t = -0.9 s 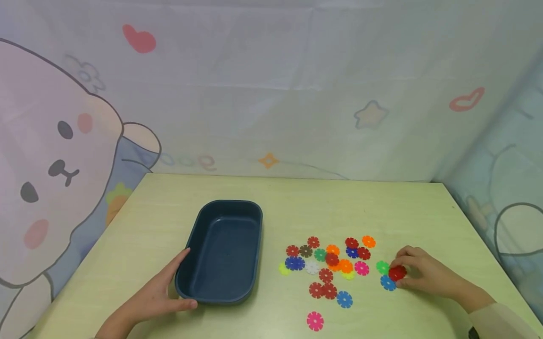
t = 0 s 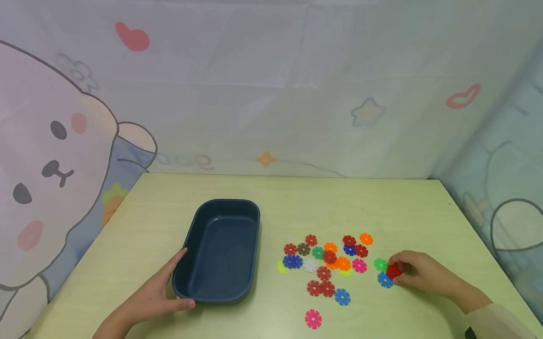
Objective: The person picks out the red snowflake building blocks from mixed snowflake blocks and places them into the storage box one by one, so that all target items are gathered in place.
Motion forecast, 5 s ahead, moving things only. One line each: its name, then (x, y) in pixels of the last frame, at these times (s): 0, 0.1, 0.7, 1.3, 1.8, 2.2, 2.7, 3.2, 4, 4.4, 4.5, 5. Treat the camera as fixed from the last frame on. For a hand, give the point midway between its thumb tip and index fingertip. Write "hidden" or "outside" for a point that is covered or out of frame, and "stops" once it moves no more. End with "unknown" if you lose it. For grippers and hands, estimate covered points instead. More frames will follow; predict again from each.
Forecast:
red snowflake block: (393, 271) (393, 271) (390, 262) (336, 229) (276, 223) (232, 238) (202, 255) (202, 265) (204, 277) stops
right hand: (380, 268) (380, 268) (376, 260) (327, 230) (272, 224) (231, 236) (203, 251) (205, 260) (206, 271) (206, 271) (206, 271) (202, 265)

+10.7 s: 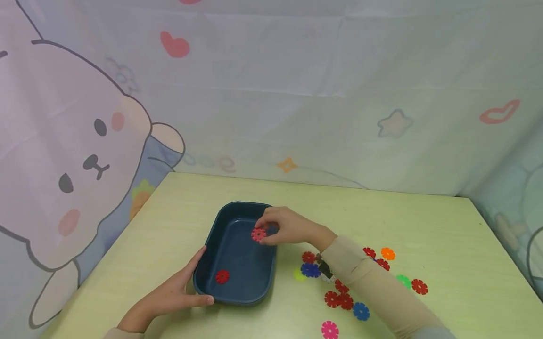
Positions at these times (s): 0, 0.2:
red snowflake block: (259, 234) (248, 236)

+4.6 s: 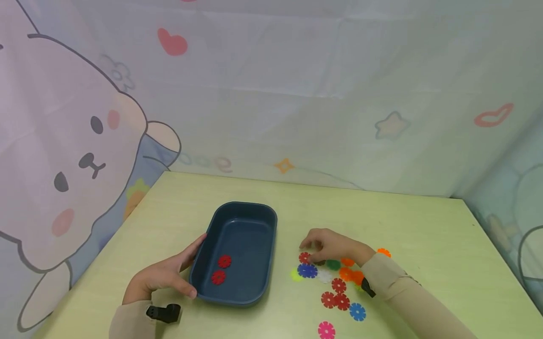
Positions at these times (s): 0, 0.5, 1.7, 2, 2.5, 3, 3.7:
red snowflake block: (305, 258) (305, 254) (306, 254) (306, 253) (306, 253) (298, 239) (257, 226)
right hand: (300, 250) (300, 248) (301, 251) (301, 251) (300, 251) (292, 238) (257, 225)

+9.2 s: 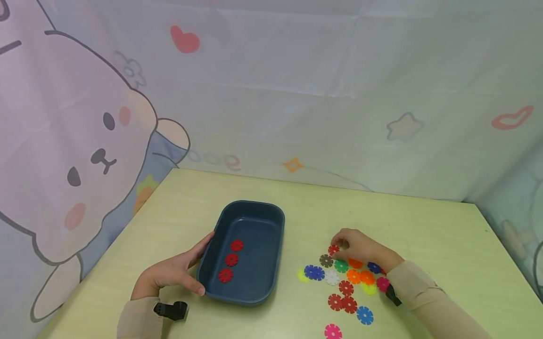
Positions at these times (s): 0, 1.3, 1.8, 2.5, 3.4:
red snowflake block: (334, 250) (335, 249) (328, 239) (295, 221) (251, 221)
right hand: (326, 246) (326, 247) (320, 237) (289, 221) (249, 219)

